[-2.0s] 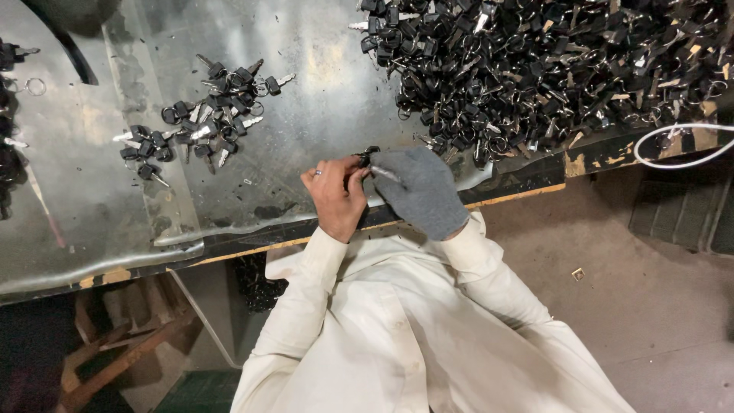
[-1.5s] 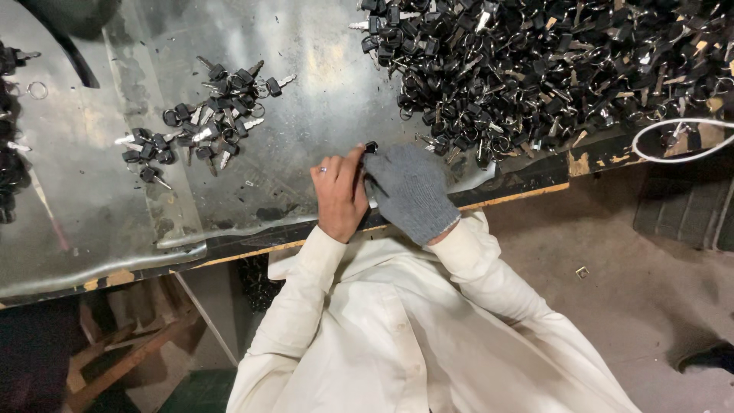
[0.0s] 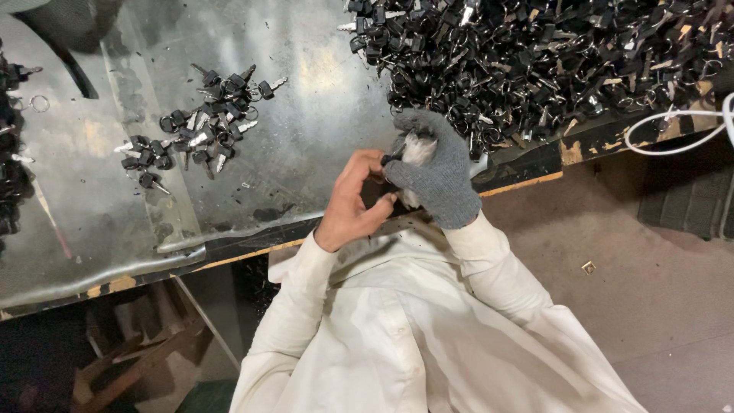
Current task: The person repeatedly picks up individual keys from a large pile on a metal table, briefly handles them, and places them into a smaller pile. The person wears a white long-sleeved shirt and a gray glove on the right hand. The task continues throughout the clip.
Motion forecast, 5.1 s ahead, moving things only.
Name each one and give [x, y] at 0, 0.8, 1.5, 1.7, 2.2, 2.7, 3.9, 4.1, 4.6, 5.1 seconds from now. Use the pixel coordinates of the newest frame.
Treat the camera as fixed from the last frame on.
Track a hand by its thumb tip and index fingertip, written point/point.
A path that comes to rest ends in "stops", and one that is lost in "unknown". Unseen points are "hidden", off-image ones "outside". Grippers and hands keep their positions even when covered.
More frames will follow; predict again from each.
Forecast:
small knife with white wrapped handle: [415, 161] [379, 177] [373, 184] [365, 189] [366, 181] [361, 181] [352, 203] [383, 203] [463, 201] [407, 200]
black-headed keys on a ring: [387, 164] [362, 151] [352, 153] [350, 155] [343, 161] [345, 154] [321, 176] [324, 174] [249, 128] [249, 128]
black-headed keys on a ring: hidden hidden hidden hidden hidden hidden hidden hidden [432, 121] [376, 211]
left hand: [389, 194]/[386, 168] [351, 178]/[353, 171] [348, 175]/[349, 171] [342, 179]/[349, 166] [334, 187]/[343, 168] [338, 189]/[342, 169] [330, 189]/[314, 169] [334, 194]/[322, 176] [419, 143]/[448, 120] [369, 214]/[374, 200]
right hand: [389, 164]/[404, 117] [374, 185]/[378, 163] [362, 187]/[359, 170] [360, 187]/[357, 177] [364, 201]/[354, 181] [353, 180]/[353, 175] [355, 214]/[346, 190] [340, 196]/[327, 168] [461, 204]/[458, 156] [383, 222]/[388, 182]

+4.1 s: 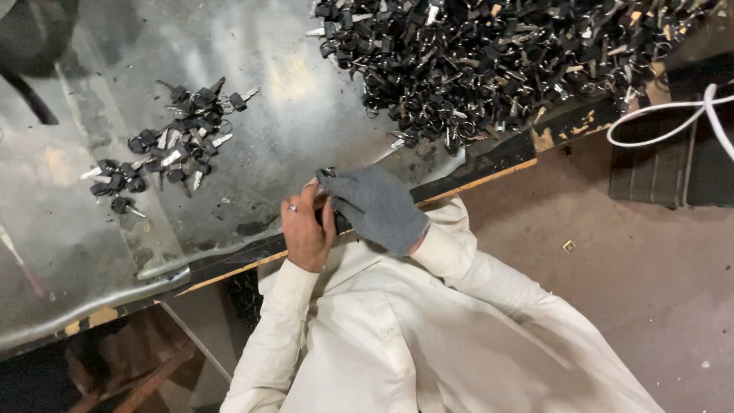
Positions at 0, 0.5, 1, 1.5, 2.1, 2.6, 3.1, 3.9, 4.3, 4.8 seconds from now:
small knife with white wrapped handle: [382, 206] [459, 199] [405, 201] [395, 190] [393, 215] [397, 209] [410, 178] [380, 187] [380, 199] [378, 190]
black-headed keys on a ring: [325, 180] [247, 144] stops
black-headed keys on a ring: hidden [424, 125] [376, 214] [368, 207] [365, 224] [378, 219] [392, 170] [368, 162] [366, 167] [360, 167]
left hand: [332, 201]/[320, 184] [413, 146]/[439, 123] [369, 218]/[373, 204] [368, 214]/[369, 191] [358, 231]/[365, 210] [371, 221]/[378, 203] [386, 203]/[392, 185] [360, 188]/[361, 181] [353, 193]/[358, 183] [348, 204]/[352, 173]
right hand: [340, 202]/[326, 176] [457, 202]/[451, 157] [383, 224]/[386, 185] [377, 211]/[381, 171] [371, 235]/[369, 195] [384, 226]/[375, 181] [399, 187]/[401, 147] [376, 189]/[371, 169] [375, 197]/[369, 179] [372, 204]/[366, 186]

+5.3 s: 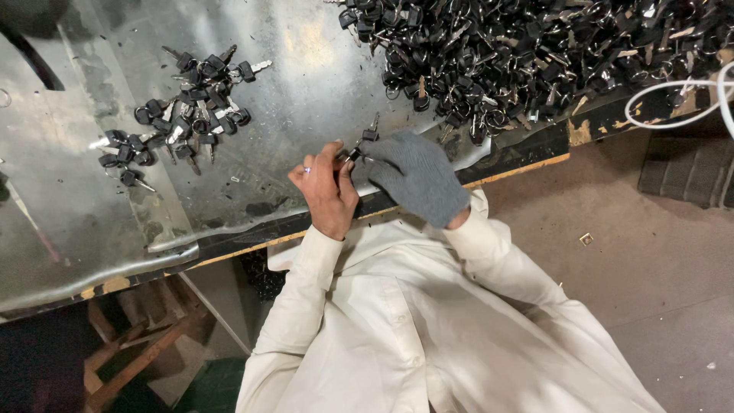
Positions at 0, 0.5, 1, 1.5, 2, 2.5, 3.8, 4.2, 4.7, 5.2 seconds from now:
small knife with white wrapped handle: [381, 164] [392, 169] [404, 173] [410, 140] [393, 141] [414, 158] [397, 178] [384, 186] [381, 168] [379, 169]
black-headed keys on a ring: [362, 143] [358, 160] [371, 186] [381, 158] [368, 164] [382, 188] [359, 147] [367, 144] [357, 139] [362, 140]
left hand: [346, 164]/[347, 149] [344, 178]/[330, 156] [382, 203]/[364, 179] [369, 172]/[371, 154] [360, 173]/[360, 159] [376, 211]/[379, 198] [359, 166]/[359, 158] [350, 174]/[360, 152] [348, 164]/[342, 146] [347, 170]/[334, 148]
right hand: [372, 171]/[365, 157] [361, 192]/[355, 169] [380, 201]/[380, 145] [388, 155]/[393, 102] [381, 165]/[374, 118] [398, 178]/[393, 135] [389, 180]/[388, 160] [379, 179]/[374, 164] [372, 166]/[367, 146] [363, 182]/[354, 164]

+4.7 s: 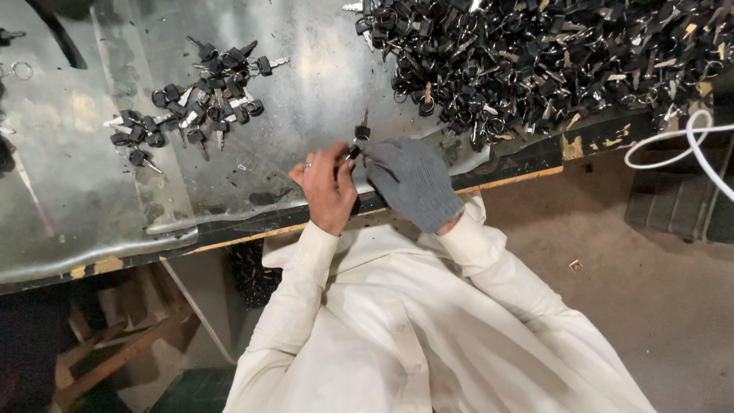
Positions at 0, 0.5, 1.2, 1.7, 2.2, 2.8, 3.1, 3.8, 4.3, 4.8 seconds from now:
small knife with white wrapped handle: [381, 168] [379, 167] [392, 192] [384, 190] [378, 166] [407, 177] [411, 169] [395, 205] [418, 149] [398, 171]
black-headed keys on a ring: [359, 140] [364, 142] [357, 149] [350, 155] [356, 150] [266, 103] [268, 110] stops
black-headed keys on a ring: hidden hidden hidden hidden hidden hidden [411, 58] [369, 207] [395, 119] [386, 143]
left hand: [349, 165]/[344, 146] [347, 170]/[336, 147] [357, 172]/[369, 146] [345, 172]/[341, 164] [351, 168]/[348, 163] [281, 115]/[273, 93] [410, 65]/[412, 37] [389, 219]/[373, 203] [382, 139]/[384, 120] [364, 167]/[368, 159]
right hand: [373, 165]/[369, 147] [363, 179]/[356, 161] [389, 199]/[381, 179] [379, 195]/[380, 171] [370, 177]/[368, 156] [387, 183]/[392, 149] [393, 176]/[403, 142] [382, 227]/[385, 188] [411, 156]/[429, 114] [389, 172]/[387, 150]

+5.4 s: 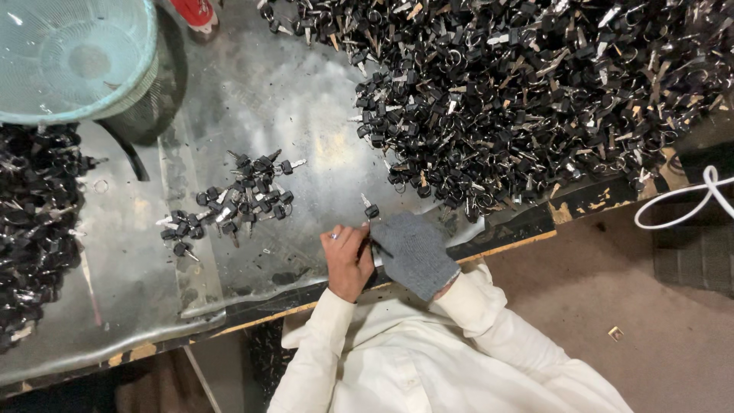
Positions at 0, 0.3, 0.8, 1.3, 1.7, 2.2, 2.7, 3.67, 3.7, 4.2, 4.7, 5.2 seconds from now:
small knife with white wrapped handle: [382, 248] [387, 235] [383, 254] [384, 244] [375, 257] [375, 250] [375, 243] [370, 236] [371, 236] [384, 254] [357, 248] [388, 258]
black-headed keys on a ring: [370, 215] [370, 217] [367, 215] [367, 220] [360, 231] [351, 199] [362, 222] [359, 221] [359, 220] [356, 222] [342, 247] [372, 268]
left hand: [365, 242]/[369, 229] [358, 247]/[366, 224] [361, 237]/[345, 216] [351, 241]/[350, 224] [360, 256]/[347, 238] [354, 217]/[354, 202] [352, 238]/[353, 236] [346, 251]/[351, 228] [345, 251]/[352, 228] [345, 250]/[347, 231] [344, 261]/[330, 241] [369, 277]/[366, 260]
right hand: [383, 247]/[379, 232] [384, 253]/[379, 233] [384, 254]/[379, 236] [384, 255]/[377, 239] [369, 258]/[362, 241] [400, 211]/[398, 199] [369, 244]/[365, 227] [369, 256]/[360, 236] [369, 256]/[361, 237] [381, 260]/[376, 243] [355, 269]/[344, 245] [367, 275]/[367, 235]

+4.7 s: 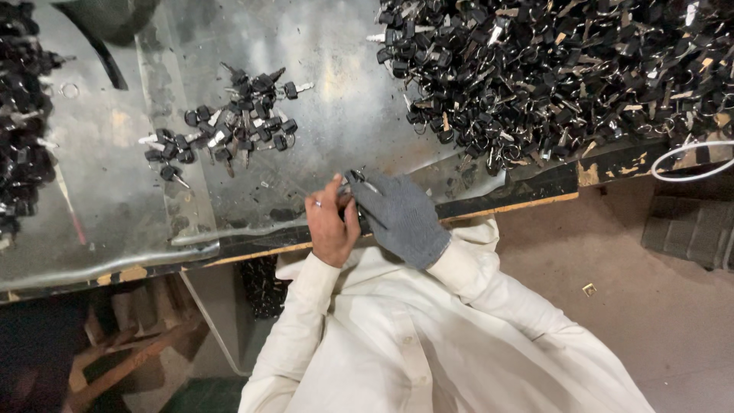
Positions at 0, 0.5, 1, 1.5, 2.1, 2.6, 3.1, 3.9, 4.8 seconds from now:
small knife with white wrapped handle: [369, 186] [402, 201] [434, 181] [434, 179] [419, 203] [416, 207] [415, 194] [409, 178] [392, 179]
black-headed keys on a ring: [350, 184] [384, 210] hidden hidden hidden hidden hidden hidden hidden
black-headed keys on a ring: hidden hidden hidden [432, 67] [393, 218] [388, 218] [383, 159] stops
left hand: [349, 199]/[336, 174] [380, 219]/[379, 200] [420, 95]/[427, 40] [424, 87]/[433, 55] [405, 222]/[409, 207] [400, 225]/[394, 208] [385, 173]/[384, 164] [379, 173]/[378, 167] [376, 180]/[382, 164]
right hand: [365, 209]/[354, 182] [377, 216]/[381, 173] [414, 188]/[431, 161] [413, 187]/[431, 160] [399, 219]/[407, 182] [396, 229]/[401, 182] [412, 193]/[418, 164] [404, 186]/[407, 166] [392, 179]/[393, 171]

